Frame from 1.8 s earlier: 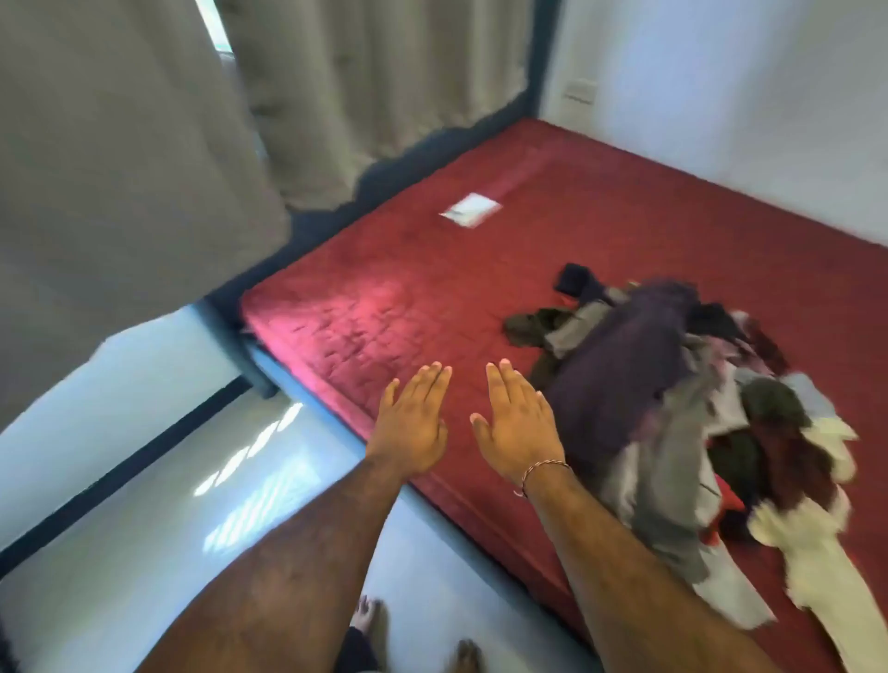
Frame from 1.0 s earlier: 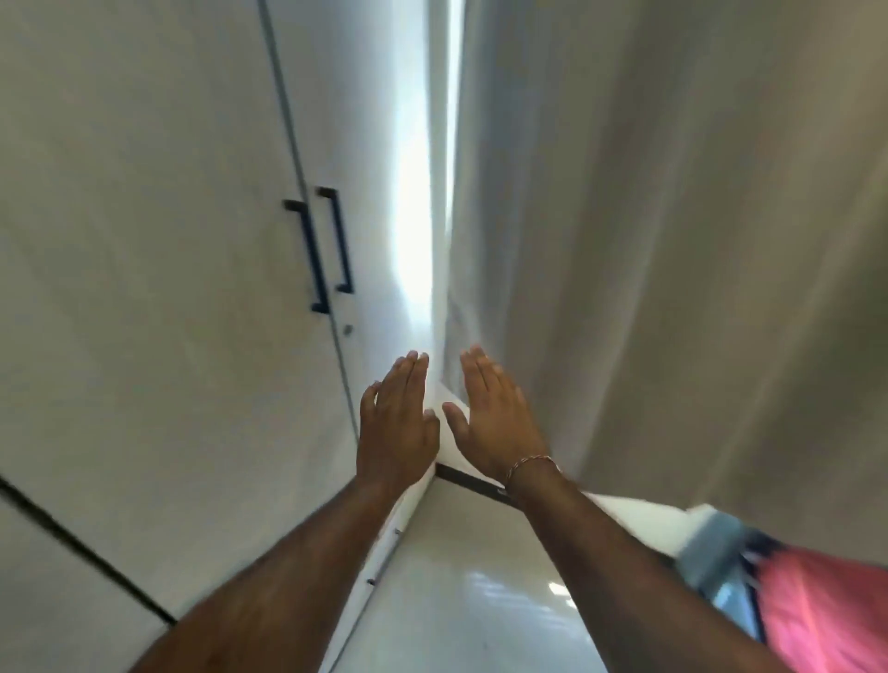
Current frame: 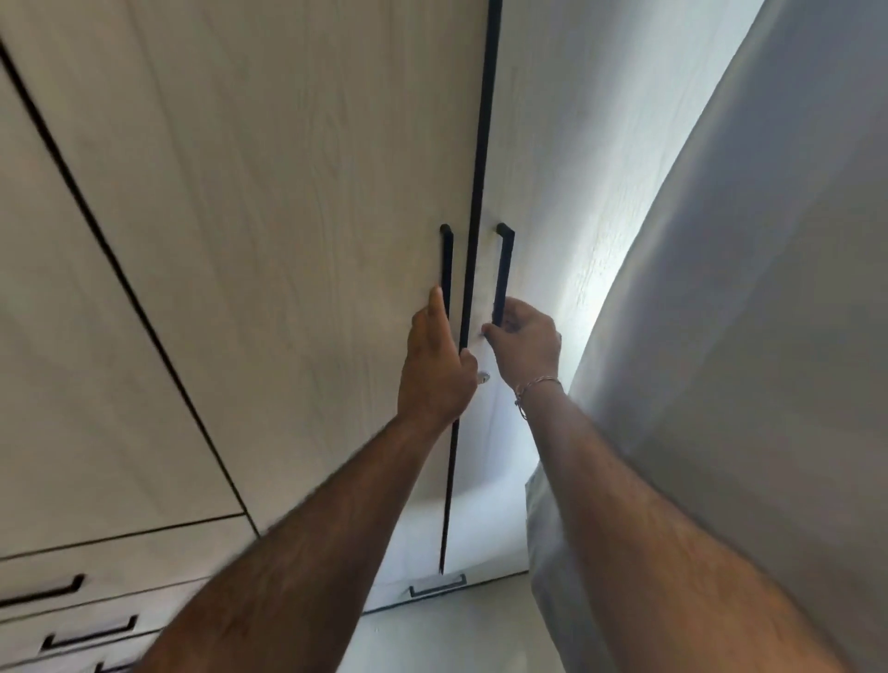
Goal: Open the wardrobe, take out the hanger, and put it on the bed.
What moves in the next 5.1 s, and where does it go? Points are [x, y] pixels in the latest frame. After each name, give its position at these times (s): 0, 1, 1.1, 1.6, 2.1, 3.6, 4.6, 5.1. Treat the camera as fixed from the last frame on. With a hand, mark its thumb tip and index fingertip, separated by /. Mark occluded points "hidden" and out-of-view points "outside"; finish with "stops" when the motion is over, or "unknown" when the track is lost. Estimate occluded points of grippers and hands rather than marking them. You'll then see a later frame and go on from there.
right wardrobe door: [569, 264] outside outside outside outside outside outside hidden
left wardrobe door: [298, 278] [298, 278] [298, 278] [298, 278] [298, 278] [21, 373] outside outside
left hand: [468, 346]/[434, 289] outside/[812, 442] outside/[857, 410] outside [543, 350]/[521, 320] outside [325, 333]/[301, 310] [311, 256]/[329, 277]
right hand: [487, 326]/[490, 308] [812, 455]/[867, 426] outside outside [554, 386]/[562, 333] outside [351, 277]/[346, 277] [380, 221]/[390, 214]

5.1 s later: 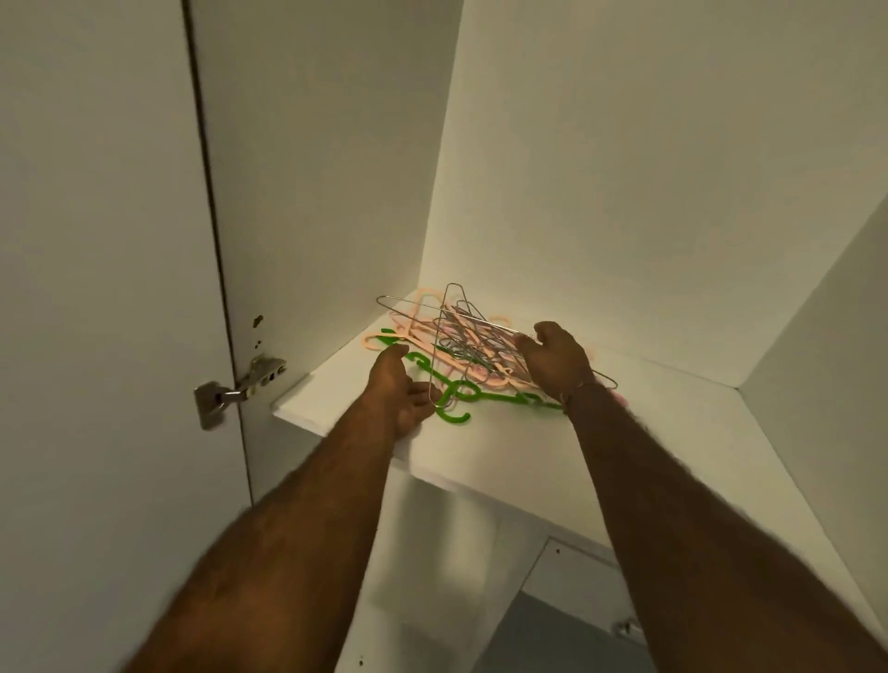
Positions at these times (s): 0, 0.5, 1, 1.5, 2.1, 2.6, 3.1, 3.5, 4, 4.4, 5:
bunch of assorted hangers: [479, 354] [480, 345] [477, 349] [470, 366] [462, 399] [361, 533] outside hidden hidden hidden hidden
left hand: [415, 348]/[427, 376] [443, 336]/[450, 347] [469, 339]/[475, 342] [476, 347]/[503, 344] [456, 392]/[482, 376] [310, 569]/[349, 540] outside unknown
right hand: [514, 337]/[534, 329] [499, 326]/[525, 313] [483, 325]/[508, 332] [477, 326]/[488, 358] [471, 358]/[491, 353] [349, 496]/[420, 446] outside unknown

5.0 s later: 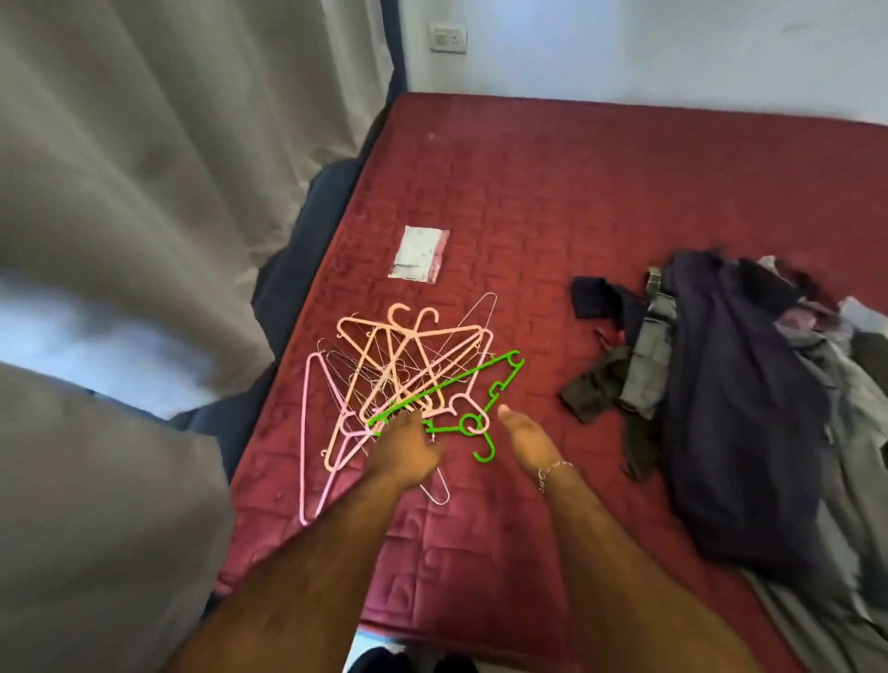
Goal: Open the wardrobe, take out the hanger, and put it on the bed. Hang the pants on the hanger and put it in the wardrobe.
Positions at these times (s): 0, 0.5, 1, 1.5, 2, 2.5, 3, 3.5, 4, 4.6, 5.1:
dark purple pants: [742, 409] [742, 409] [775, 406] [795, 402] [830, 376] [741, 242] [782, 9] outside outside outside outside
left hand: [442, 443]/[416, 424] [541, 483]/[530, 440] [731, 493]/[714, 454] [793, 539]/[781, 500] [762, 479]/[755, 448] [790, 188]/[802, 182] outside unknown
right hand: [501, 417]/[497, 427] [592, 481]/[607, 473] [761, 543]/[786, 534] [778, 538]/[775, 542] [855, 444]/[798, 438] [793, 246]/[802, 196] outside unknown

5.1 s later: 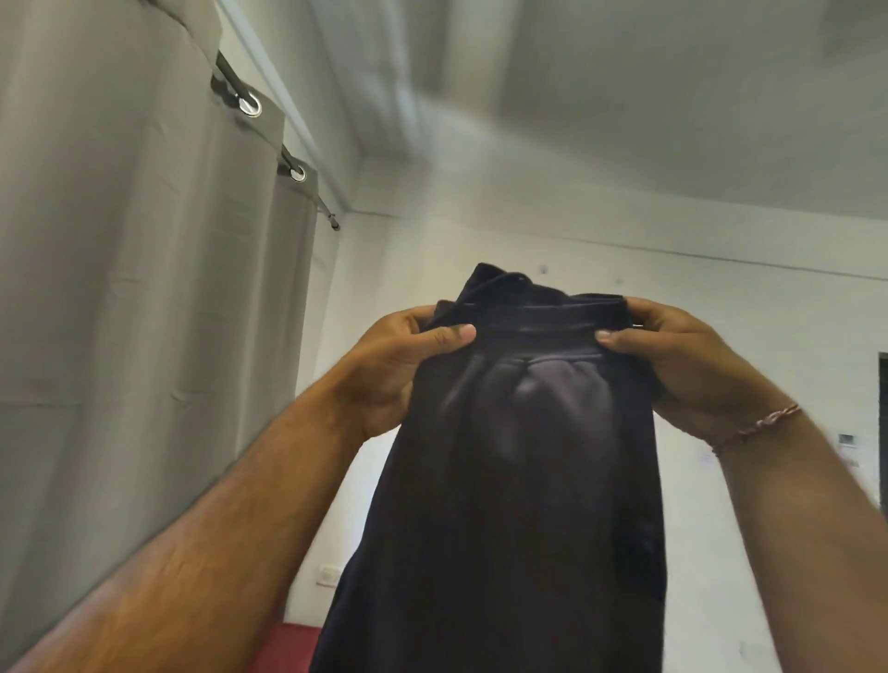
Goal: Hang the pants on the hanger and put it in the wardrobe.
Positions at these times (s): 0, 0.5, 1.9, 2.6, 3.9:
dark purple pants: [513, 486] [472, 594] outside outside outside
left hand: [470, 334]/[482, 329] [436, 511]/[442, 497] unknown
right hand: [597, 340]/[571, 313] [514, 508]/[520, 499] unknown

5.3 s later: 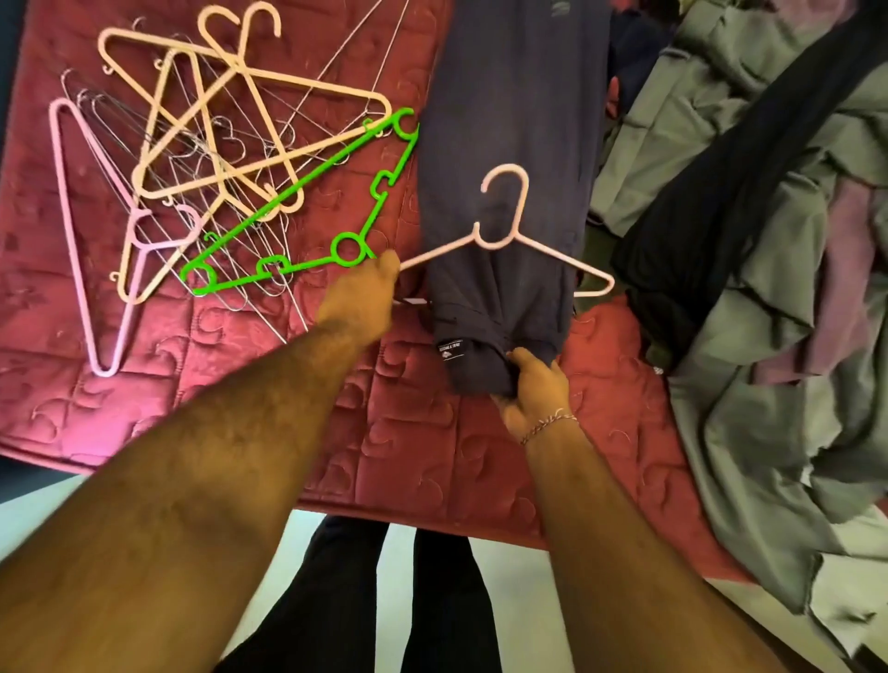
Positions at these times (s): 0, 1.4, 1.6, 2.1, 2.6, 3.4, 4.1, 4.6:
dark purple pants: [511, 167] outside outside hidden hidden hidden hidden hidden

